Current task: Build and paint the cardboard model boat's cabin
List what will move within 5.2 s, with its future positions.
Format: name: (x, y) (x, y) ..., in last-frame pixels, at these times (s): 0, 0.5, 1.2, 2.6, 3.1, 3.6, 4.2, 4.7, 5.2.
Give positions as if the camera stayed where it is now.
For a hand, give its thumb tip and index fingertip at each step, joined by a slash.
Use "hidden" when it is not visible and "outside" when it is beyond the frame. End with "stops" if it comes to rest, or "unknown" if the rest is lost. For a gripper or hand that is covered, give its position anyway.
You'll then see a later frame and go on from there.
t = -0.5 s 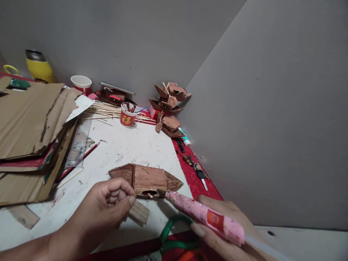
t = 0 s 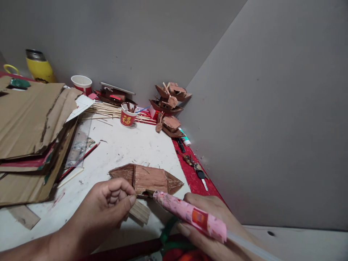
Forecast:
pink hot glue gun: (189, 215) (211, 198) (201, 184) stops
small corrugated cardboard strip: (139, 212) (142, 206) (166, 201) (150, 189) (151, 190) (151, 188) (152, 188) (153, 187) (158, 186)
left hand: (142, 196)/(134, 203) (143, 192)/(135, 195) (173, 195)/(155, 194) (138, 186)/(139, 171) (137, 197)/(146, 192) (134, 197)/(145, 190) (138, 196)/(145, 191) (137, 195)/(147, 188) (140, 204)/(154, 195)
right hand: (176, 222)/(181, 225) (200, 199)/(205, 199) (185, 218)/(171, 212) (172, 198)/(162, 198) (170, 200)/(160, 197) (171, 199)/(159, 194) (171, 199)/(160, 193) (174, 199)/(165, 192) (179, 196)/(170, 188)

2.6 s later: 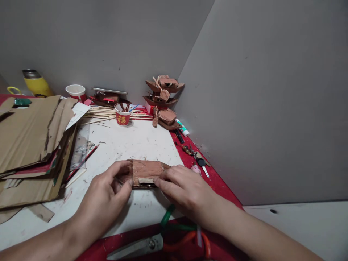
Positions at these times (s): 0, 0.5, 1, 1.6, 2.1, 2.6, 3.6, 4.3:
small corrugated cardboard strip: (146, 181) (147, 182) (147, 181) (148, 180) (150, 179) (153, 178) (152, 178) (149, 179)
left hand: (133, 180)/(134, 166) (133, 189)/(142, 184) (131, 189)/(141, 182) (133, 188)/(141, 183) (134, 187)/(142, 181) (136, 194)/(148, 186) (145, 184)/(153, 178) (134, 189)/(147, 180)
right hand: (163, 187)/(156, 187) (162, 188)/(155, 187) (163, 187)/(154, 185) (163, 187)/(155, 183) (167, 187)/(158, 182) (172, 184)/(163, 178) (165, 182)/(159, 181) (165, 189)/(158, 177)

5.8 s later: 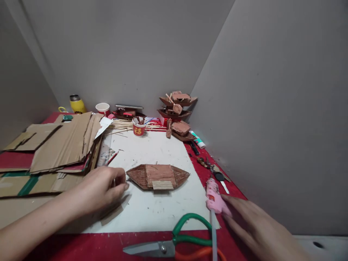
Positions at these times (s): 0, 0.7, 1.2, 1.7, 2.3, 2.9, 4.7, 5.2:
brown cardboard model boat: (159, 176) (158, 175) (166, 184) (171, 179) (171, 181) (161, 179) (164, 182) (164, 182)
pink hot glue gun: (215, 199) (233, 193) (257, 186) (244, 183) (249, 200) (213, 169) hidden (242, 200)
left hand: (127, 183)/(123, 190) (129, 179)/(137, 178) (151, 216)/(155, 225) (211, 233)/(204, 219) unknown

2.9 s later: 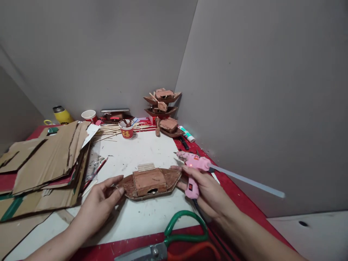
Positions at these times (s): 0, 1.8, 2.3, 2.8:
pink hot glue gun: (194, 166) hidden (220, 194) (219, 207)
small corrugated cardboard strip: (101, 223) (101, 223) (103, 227) (107, 232)
left hand: (127, 186)/(125, 177) (155, 222)/(160, 210) (101, 237)/(99, 229) (109, 233)/(102, 244)

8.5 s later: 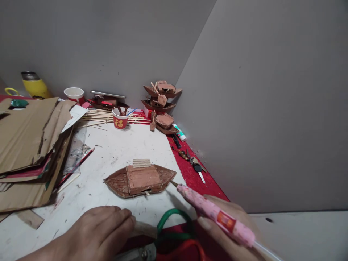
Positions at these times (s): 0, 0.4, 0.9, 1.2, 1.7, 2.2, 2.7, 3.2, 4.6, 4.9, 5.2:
pink hot glue gun: (215, 214) (196, 191) (199, 187) stops
small corrugated cardboard strip: (145, 217) (148, 207) (154, 200) (154, 197) (153, 192) (152, 189) (152, 188) (151, 188) (149, 185) stops
right hand: (194, 215)/(180, 194) (200, 198)/(203, 189) (169, 204)/(158, 197) (169, 200)/(160, 199) (171, 195)/(161, 200) (168, 195)/(159, 195) (167, 193)/(159, 196) (165, 193)/(159, 197) (171, 190)/(167, 181) (179, 181)/(176, 171) (172, 169)/(168, 156)

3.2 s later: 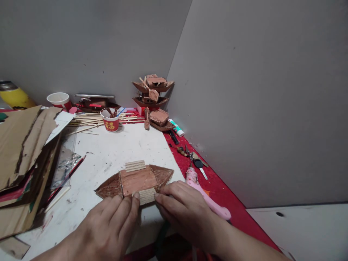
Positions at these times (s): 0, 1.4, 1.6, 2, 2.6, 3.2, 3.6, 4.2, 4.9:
brown cardboard model boat: (136, 182) (136, 182) (136, 182) (135, 181) (124, 186) (106, 211) (106, 203) (96, 199) (91, 193)
left hand: (126, 221)/(139, 199) (122, 222)/(130, 194) (97, 201)/(88, 175) (106, 192)/(98, 171) (78, 187)/(92, 166) (81, 191)/(110, 194) (96, 184)/(112, 185) (88, 180)/(103, 186) (86, 182)/(97, 184)
right hand: (162, 200)/(156, 205) (169, 196)/(162, 188) (176, 186)/(171, 176) (168, 172)/(164, 157) (166, 200)/(154, 179) outside/(146, 218) (179, 217)/(160, 190) (180, 206)/(167, 187) (179, 202)/(166, 182)

